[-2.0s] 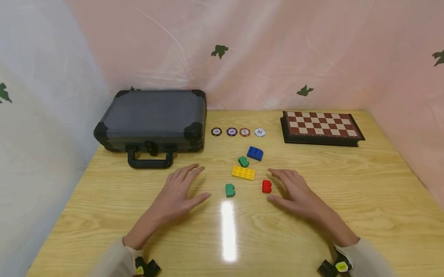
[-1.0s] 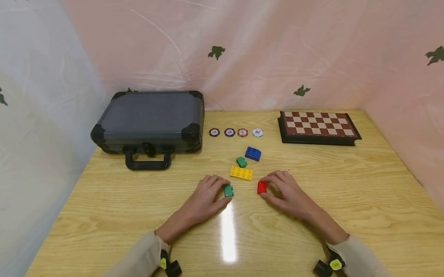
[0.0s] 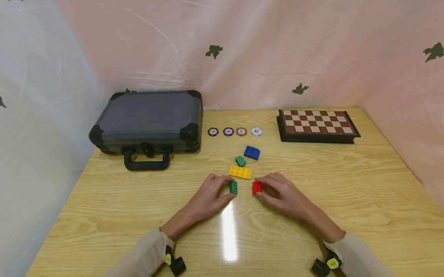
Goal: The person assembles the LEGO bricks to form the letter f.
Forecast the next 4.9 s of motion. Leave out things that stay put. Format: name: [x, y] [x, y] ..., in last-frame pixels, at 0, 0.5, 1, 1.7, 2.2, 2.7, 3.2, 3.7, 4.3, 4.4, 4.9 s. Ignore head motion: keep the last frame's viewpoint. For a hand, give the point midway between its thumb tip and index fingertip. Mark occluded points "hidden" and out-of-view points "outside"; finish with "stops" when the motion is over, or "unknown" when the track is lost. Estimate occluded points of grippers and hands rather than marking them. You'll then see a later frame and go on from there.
small red LEGO brick: [257, 188] [256, 187] [249, 189] [240, 187] [238, 185] stops
right hand: [257, 189] [257, 187] [250, 190] [241, 189] [237, 187] [235, 187] [234, 186] [233, 187] [235, 184] [239, 181] [248, 173]

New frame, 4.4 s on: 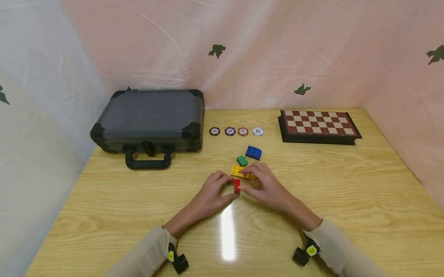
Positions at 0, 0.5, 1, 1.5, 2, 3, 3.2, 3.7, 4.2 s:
flat yellow LEGO plate: [240, 172] [240, 172] [242, 172] [242, 172] [243, 171] [240, 180] [240, 182] stops
right hand: [240, 181] [249, 174] [246, 175] [246, 174] [248, 173] [246, 182] [246, 184] stops

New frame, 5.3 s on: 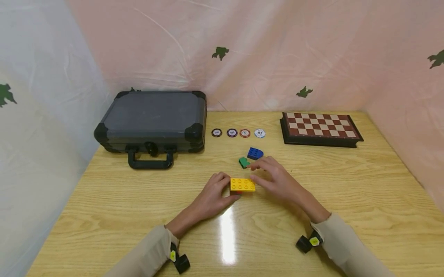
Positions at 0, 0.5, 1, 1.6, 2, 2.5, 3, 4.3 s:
small green LEGO brick: [244, 163] [244, 163] [244, 163] [245, 165] [247, 164] [249, 169] [245, 177] [241, 181]
right hand: [250, 174] [245, 164] [243, 163] [243, 165] [247, 165] [246, 170] [242, 178] [240, 181]

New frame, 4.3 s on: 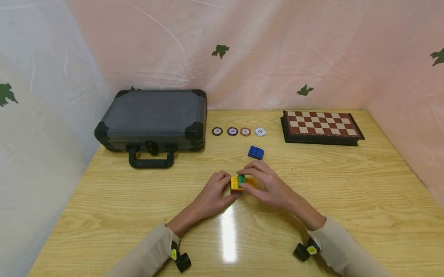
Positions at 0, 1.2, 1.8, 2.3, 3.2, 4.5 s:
right hand: [241, 180] [240, 182] [240, 181] [251, 163] [258, 152] [258, 153]

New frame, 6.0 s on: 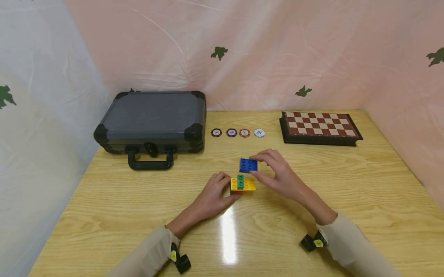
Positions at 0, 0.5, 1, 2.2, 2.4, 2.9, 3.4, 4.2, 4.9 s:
curved blue LEGO brick: [248, 165] [247, 174] [247, 178] stops
right hand: [252, 167] [251, 175] [251, 179] [249, 181] [249, 181] [248, 181] [255, 180] [253, 186] [253, 185]

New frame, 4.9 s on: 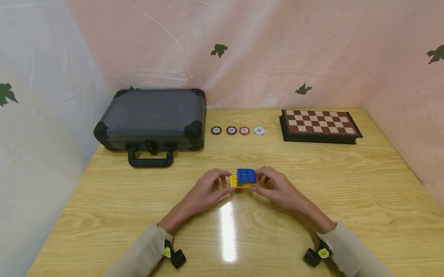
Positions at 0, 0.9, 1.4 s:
small green LEGO brick: [238, 192] [241, 180] [240, 178]
small red LEGO brick: [238, 189] [241, 173] [240, 171]
flat yellow LEGO plate: [241, 185] [242, 167] [242, 165]
curved blue LEGO brick: [246, 176] [246, 155] [245, 154]
left hand: [233, 182] [236, 167] [236, 165]
right hand: [253, 183] [253, 166] [251, 165]

